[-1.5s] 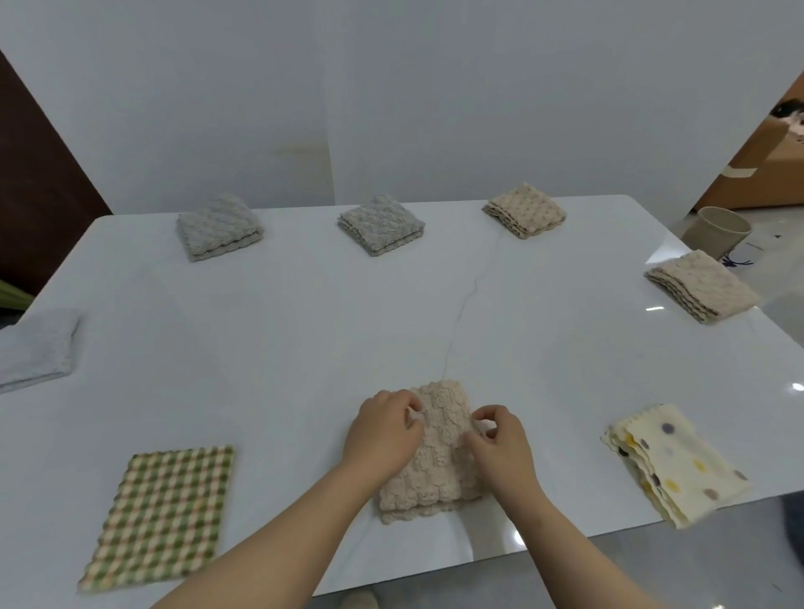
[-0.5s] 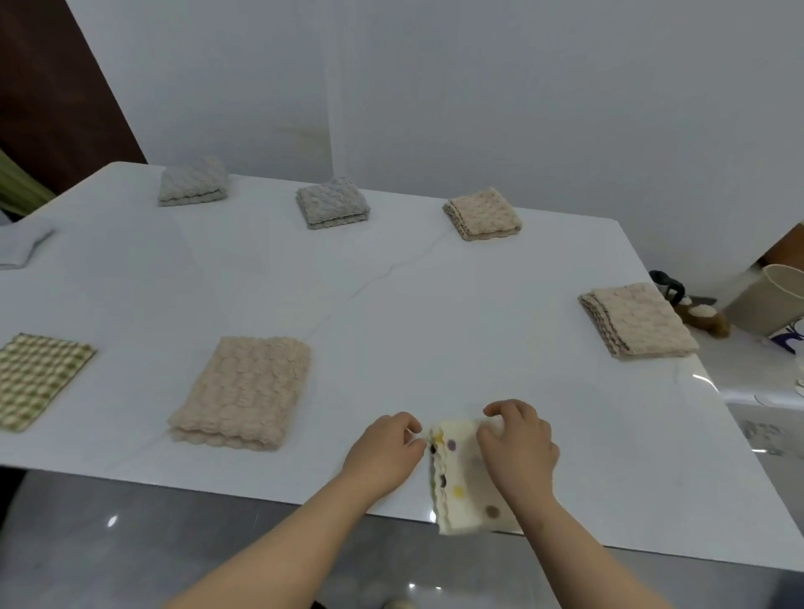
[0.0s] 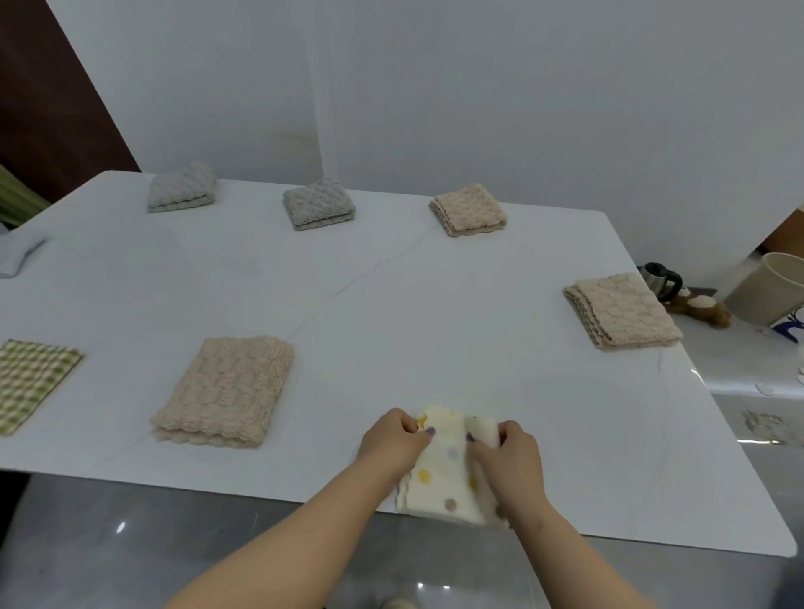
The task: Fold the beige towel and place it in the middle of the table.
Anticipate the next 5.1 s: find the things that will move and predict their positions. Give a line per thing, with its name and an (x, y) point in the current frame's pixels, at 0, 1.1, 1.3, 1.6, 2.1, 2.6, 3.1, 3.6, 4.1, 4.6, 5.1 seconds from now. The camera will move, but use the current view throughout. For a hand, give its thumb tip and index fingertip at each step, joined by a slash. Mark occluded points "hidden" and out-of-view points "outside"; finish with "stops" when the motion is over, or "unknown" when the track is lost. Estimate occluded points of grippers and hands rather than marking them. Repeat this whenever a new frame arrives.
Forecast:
cream polka-dot towel: (452, 466) (454, 412) (452, 401) (450, 404) (450, 406) (452, 406) (450, 405) (441, 410) stops
left hand: (431, 425)/(415, 433) (434, 432)/(431, 376) (435, 421)/(431, 367) (433, 425)/(428, 371) (435, 438)/(420, 371) (454, 415)/(447, 368) (455, 423)/(444, 374) (515, 384)/(513, 359) (621, 410)/(603, 386) (645, 388)/(622, 372) (656, 327)/(611, 325)
right hand: (472, 440)/(482, 440) (481, 422)/(477, 393) (480, 426)/(470, 393) (475, 431)/(473, 398) (466, 406)/(474, 372) (475, 425)/(472, 383) (480, 421)/(479, 386) (549, 394)/(541, 393) (671, 410)/(644, 395) (676, 375)/(654, 365) (687, 312)/(662, 293)

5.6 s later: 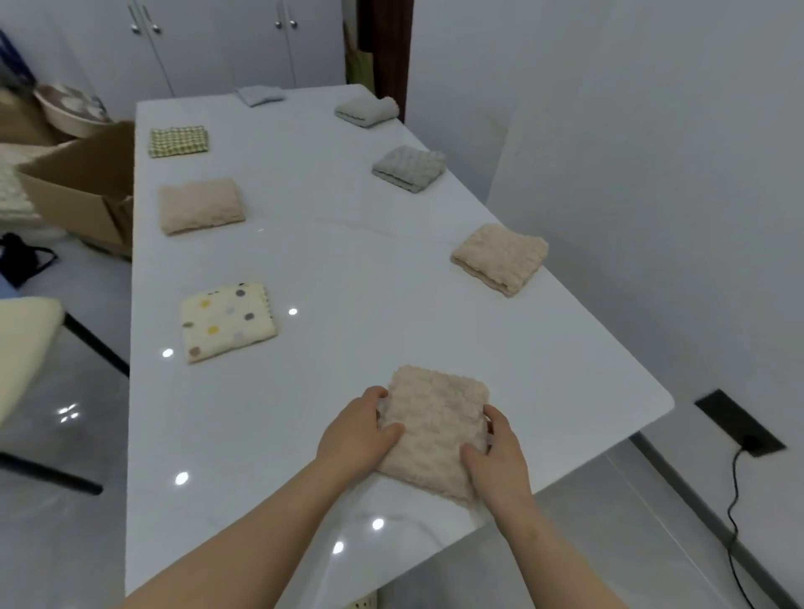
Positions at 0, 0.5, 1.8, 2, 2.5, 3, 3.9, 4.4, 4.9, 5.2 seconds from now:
beige checker-textured towel: (433, 429) (435, 415) (439, 404) (437, 404) (434, 407) (428, 396) (431, 390) stops
beige bobble-textured towel: (500, 257) (500, 257) (500, 257) (500, 257) (500, 257) (500, 257) (500, 257) (500, 257) (489, 245) (476, 237)
left hand: (402, 417)/(389, 385) (405, 415)/(386, 412) (450, 447)/(395, 380) (430, 436)/(391, 383) (401, 412)/(375, 403) (394, 399)/(378, 390) (561, 327)/(549, 318) (592, 278)/(574, 271) (524, 257)/(509, 259) (515, 230)/(473, 244)
right hand: (469, 443)/(473, 397) (474, 408)/(471, 381) (470, 411)/(450, 366) (463, 404)/(444, 351) (474, 403)/(464, 379) (465, 389)/(459, 365) (597, 322)/(585, 323) (643, 287)/(630, 291) (567, 239)/(558, 245) (526, 230)/(517, 237)

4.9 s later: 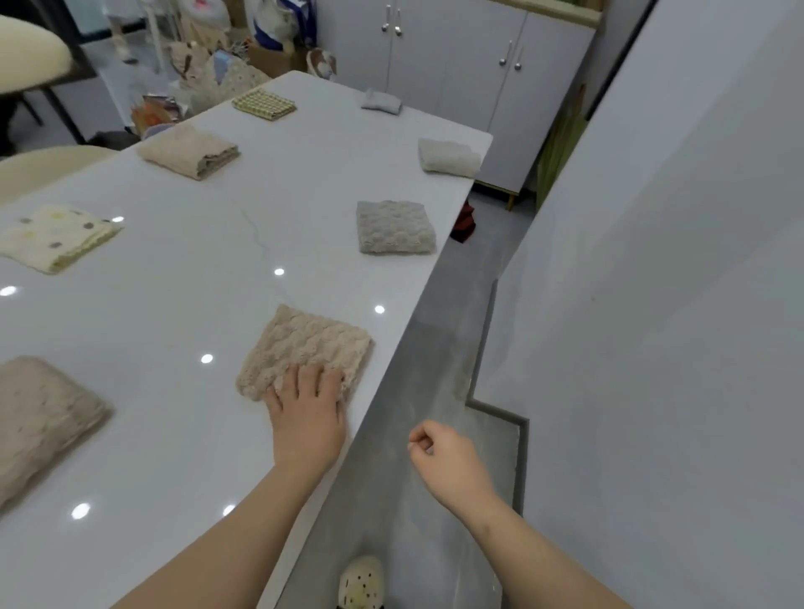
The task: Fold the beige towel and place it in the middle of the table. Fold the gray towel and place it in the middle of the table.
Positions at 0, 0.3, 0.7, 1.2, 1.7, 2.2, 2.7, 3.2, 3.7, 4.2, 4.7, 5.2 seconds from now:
beige bobble-textured towel: (305, 355) (271, 330) (277, 341) (294, 338) (265, 332) (280, 319) (289, 320) (295, 326) stops
gray textured towel: (394, 227) (394, 227) (394, 227) (394, 227) (394, 227) (394, 227) (394, 227) (394, 227) (394, 227) (394, 227) (402, 232) (357, 226)
left hand: (332, 405)/(335, 393) (309, 360)/(300, 341) (272, 329)/(275, 312) (262, 324)/(250, 325) (241, 353)/(225, 364) (278, 344)/(232, 346) (260, 344)/(235, 355) (257, 351)/(255, 345) (272, 303)/(263, 297) (325, 240)/(317, 239) (375, 230)/(354, 236) (339, 241)/(341, 243)
right hand: (413, 436)/(405, 433) (371, 377)/(363, 377) (333, 340)/(322, 338) (315, 285)/(307, 286) (315, 281)/(307, 278) (311, 301)/(295, 288) (314, 299)/(321, 298) (316, 307)/(335, 296) (322, 285)/(321, 289) (344, 218)/(348, 221) (364, 202)/(364, 205) (370, 199)/(372, 205)

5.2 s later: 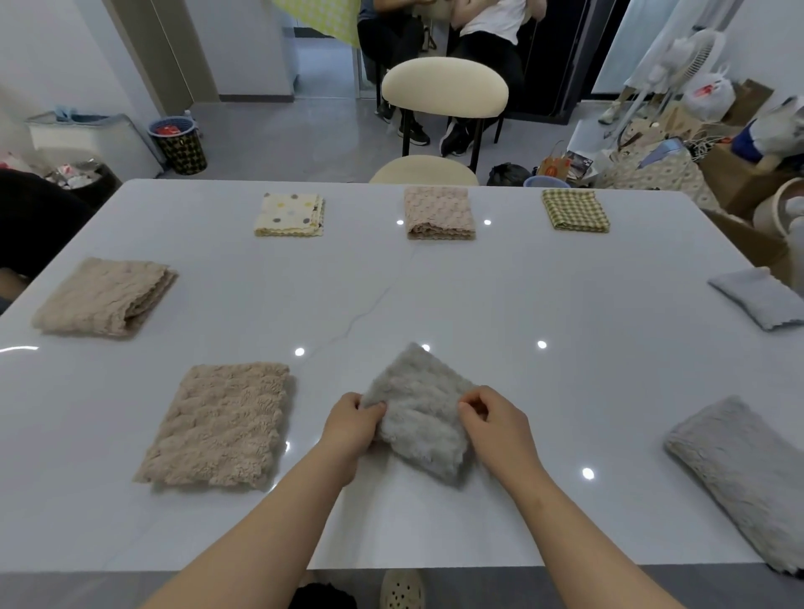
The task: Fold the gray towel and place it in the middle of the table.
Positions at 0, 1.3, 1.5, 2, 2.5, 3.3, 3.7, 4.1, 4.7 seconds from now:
gray textured towel: (423, 409) (432, 408) (443, 415) (468, 420) (464, 421) (467, 429) stops
gray textured towel: (741, 475) (741, 475) (741, 475) (741, 475) (741, 475) (741, 475) (741, 475) (741, 475) (732, 500)
left hand: (384, 401)/(382, 406) (370, 392)/(365, 377) (396, 422)/(391, 426) (439, 426)/(421, 389) (423, 421)/(417, 396) (414, 385)/(415, 371) (474, 372)/(480, 363) (591, 383)/(586, 369) (721, 420)/(683, 408)
right hand: (463, 401)/(455, 410) (465, 425)/(480, 396) (477, 423)/(496, 390) (511, 423)/(522, 399) (501, 417)/(508, 398) (510, 406)/(523, 392) (531, 399)/(536, 388) (623, 387)/(609, 377) (719, 400)/(698, 390)

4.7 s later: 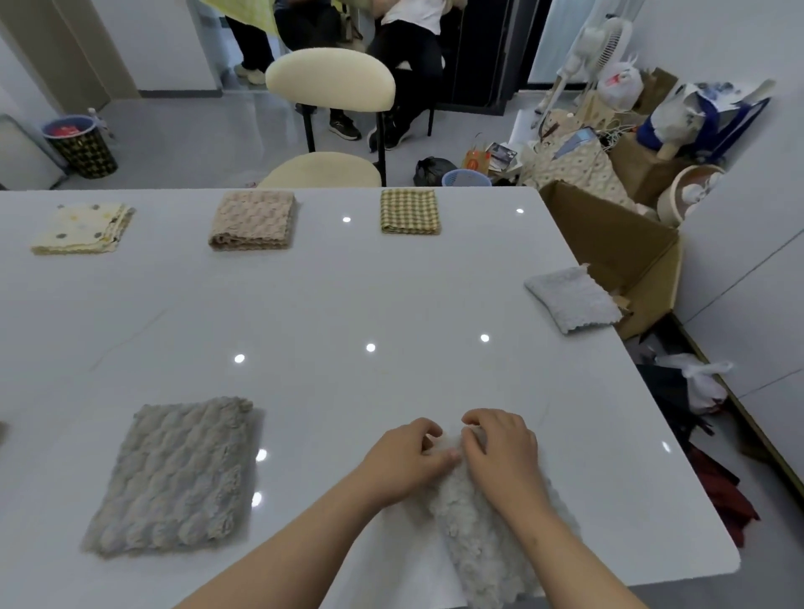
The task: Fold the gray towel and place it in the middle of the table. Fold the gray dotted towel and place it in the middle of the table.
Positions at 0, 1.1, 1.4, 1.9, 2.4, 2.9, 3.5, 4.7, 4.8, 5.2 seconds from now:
gray textured towel: (490, 525) (435, 432) (409, 396) (420, 417) (424, 427) (431, 437) (431, 447) (421, 453) stops
left hand: (458, 445)/(444, 429) (416, 401)/(417, 376) (381, 403)/(371, 401) (385, 420)/(377, 424) (391, 424)/(397, 396) (390, 436)/(381, 420) (399, 454)/(399, 404) (520, 409)/(517, 393) (535, 440)/(531, 411) (554, 456)/(551, 425)
right hand: (468, 421)/(460, 409) (483, 419)/(475, 399) (484, 417)/(480, 401) (450, 422)/(467, 393) (454, 421)/(460, 377) (462, 405)/(477, 424) (465, 439)/(471, 439) (562, 382)/(547, 371) (581, 383)/(563, 374) (604, 388)/(584, 384)

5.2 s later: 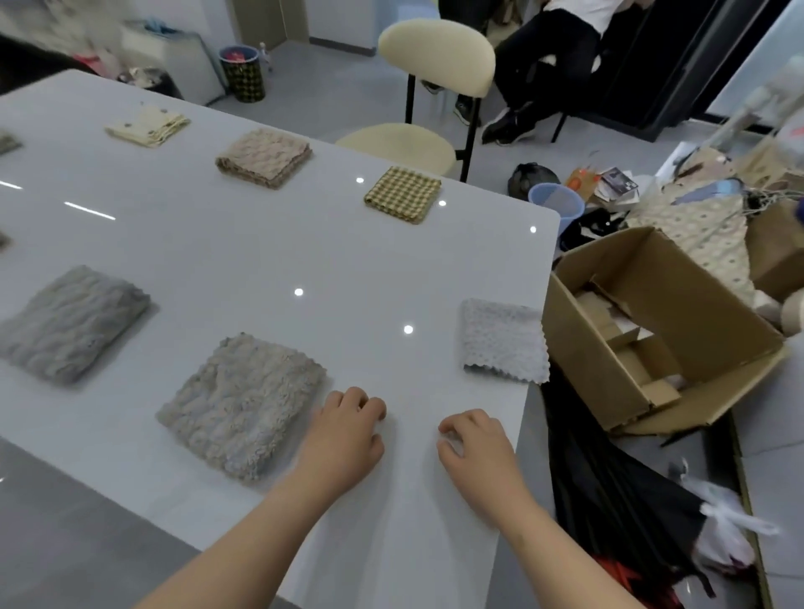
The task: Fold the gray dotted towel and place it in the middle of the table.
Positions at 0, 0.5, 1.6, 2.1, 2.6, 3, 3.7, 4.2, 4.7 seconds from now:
light gray dotted towel: (504, 339) (504, 339) (469, 338) (489, 354) (465, 330) (466, 337) (475, 341) (481, 337) (463, 343)
left hand: (364, 469)/(375, 437) (418, 401)/(411, 377) (451, 323)/(437, 323) (470, 345)/(461, 334) (431, 353)/(440, 354) (455, 356)/(446, 364) (451, 353)/(429, 369) (454, 351)/(468, 356) (455, 354)/(439, 374)
right hand: (445, 428)/(436, 417) (484, 398)/(469, 389) (467, 297)/(449, 289) (476, 320)/(457, 324) (467, 303)/(490, 300) (464, 309)/(470, 304) (469, 307)/(465, 302) (473, 294)/(480, 300) (474, 315)/(461, 303)

